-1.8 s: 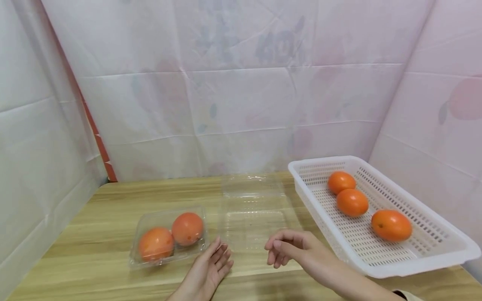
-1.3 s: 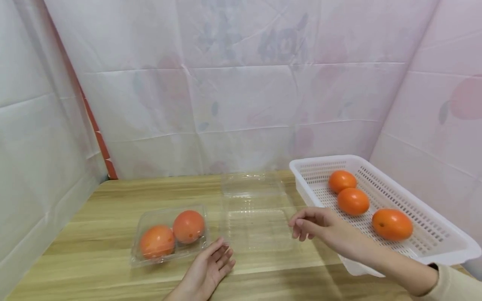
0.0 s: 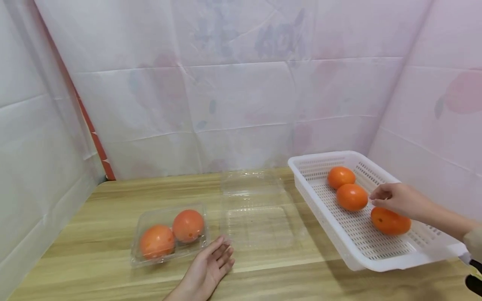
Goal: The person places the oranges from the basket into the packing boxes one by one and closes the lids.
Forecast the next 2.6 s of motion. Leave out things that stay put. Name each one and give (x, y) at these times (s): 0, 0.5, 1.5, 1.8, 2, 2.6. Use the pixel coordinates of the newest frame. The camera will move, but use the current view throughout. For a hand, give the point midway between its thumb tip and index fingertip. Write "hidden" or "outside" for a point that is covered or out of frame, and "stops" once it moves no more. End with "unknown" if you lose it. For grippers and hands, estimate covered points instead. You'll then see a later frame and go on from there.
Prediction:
orange: (390, 221) (391, 220) (390, 221) (384, 217) (383, 213) (363, 197)
right hand: (385, 205) (391, 211) (391, 220) (387, 214) (386, 211) (365, 192)

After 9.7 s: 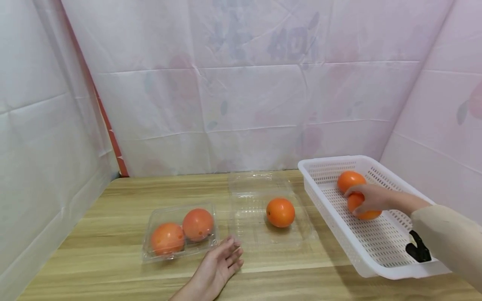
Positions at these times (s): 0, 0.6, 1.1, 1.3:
orange: (364, 206) (370, 196) (366, 193) (363, 193)
right hand: (360, 209) (365, 199) (362, 194) (356, 194)

